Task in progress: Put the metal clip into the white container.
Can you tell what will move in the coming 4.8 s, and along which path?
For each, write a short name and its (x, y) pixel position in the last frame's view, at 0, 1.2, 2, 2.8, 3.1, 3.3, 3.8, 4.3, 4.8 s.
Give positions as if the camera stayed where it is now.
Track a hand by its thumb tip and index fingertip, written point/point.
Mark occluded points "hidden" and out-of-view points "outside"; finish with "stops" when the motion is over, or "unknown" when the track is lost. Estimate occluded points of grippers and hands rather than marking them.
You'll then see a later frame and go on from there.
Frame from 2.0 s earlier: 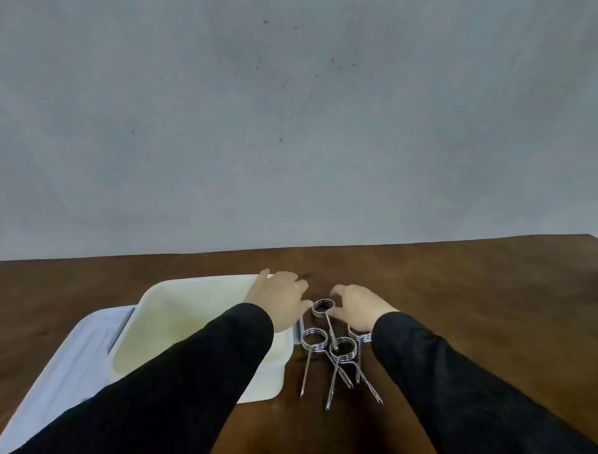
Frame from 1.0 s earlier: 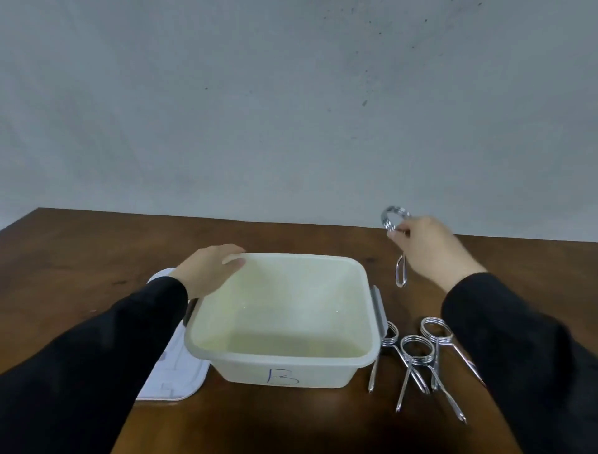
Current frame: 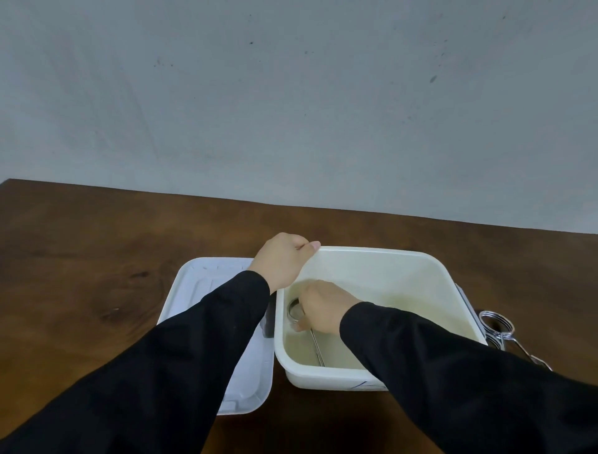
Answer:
metal spring clip: (500, 331) (487, 323) (358, 278) (302, 315) (302, 313) (301, 313) (308, 312) stops
metal spring clip: (492, 344) (492, 344) (492, 344) (492, 344) (492, 344) (492, 344) (492, 344) (478, 346) (474, 336)
left hand: (315, 242)/(292, 258) (319, 241)/(301, 263) (319, 243)/(303, 265) (316, 242)/(298, 264) (316, 242)/(298, 262) (315, 242)/(298, 261) (316, 241)/(304, 265) (316, 240)/(302, 257) (316, 240)/(302, 259)
right hand: (300, 322)/(302, 313) (483, 330)/(491, 330) (339, 288)/(347, 261) (294, 321)/(294, 303) (296, 320)/(297, 299) (295, 322)/(297, 300) (422, 226)/(431, 251) (465, 345)/(483, 345) (460, 339)/(474, 331)

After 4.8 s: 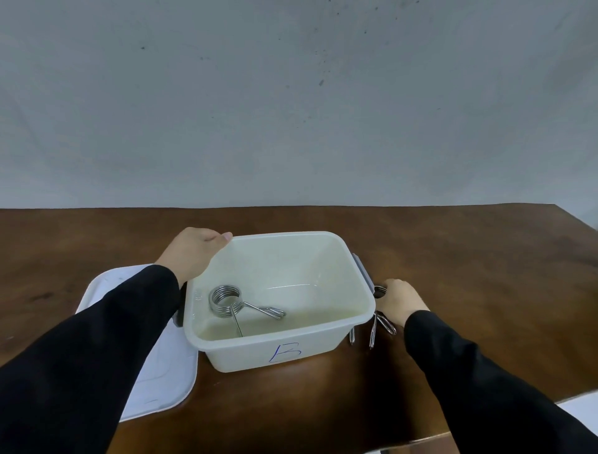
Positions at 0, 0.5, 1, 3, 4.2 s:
metal spring clip: (380, 298) (407, 242) (301, 270) (299, 302) (299, 302)
metal spring clip: (374, 315) (374, 315) hidden (365, 310) (295, 293)
right hand: (368, 301)/(379, 293) (394, 241)/(407, 237) (291, 271)/(312, 270) (364, 292)/(364, 285) (286, 301)/(303, 287)

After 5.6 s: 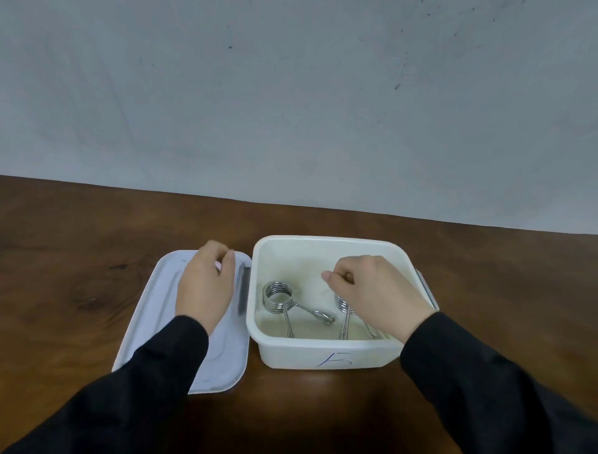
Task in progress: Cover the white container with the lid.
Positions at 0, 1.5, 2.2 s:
pale lavender plastic lid: (187, 316) (328, 271) (322, 286)
left hand: (229, 253)/(232, 260) (267, 244)/(279, 244) (278, 273)/(251, 261)
right hand: (325, 270)/(351, 293) (417, 266)/(411, 276) (413, 274)/(407, 287)

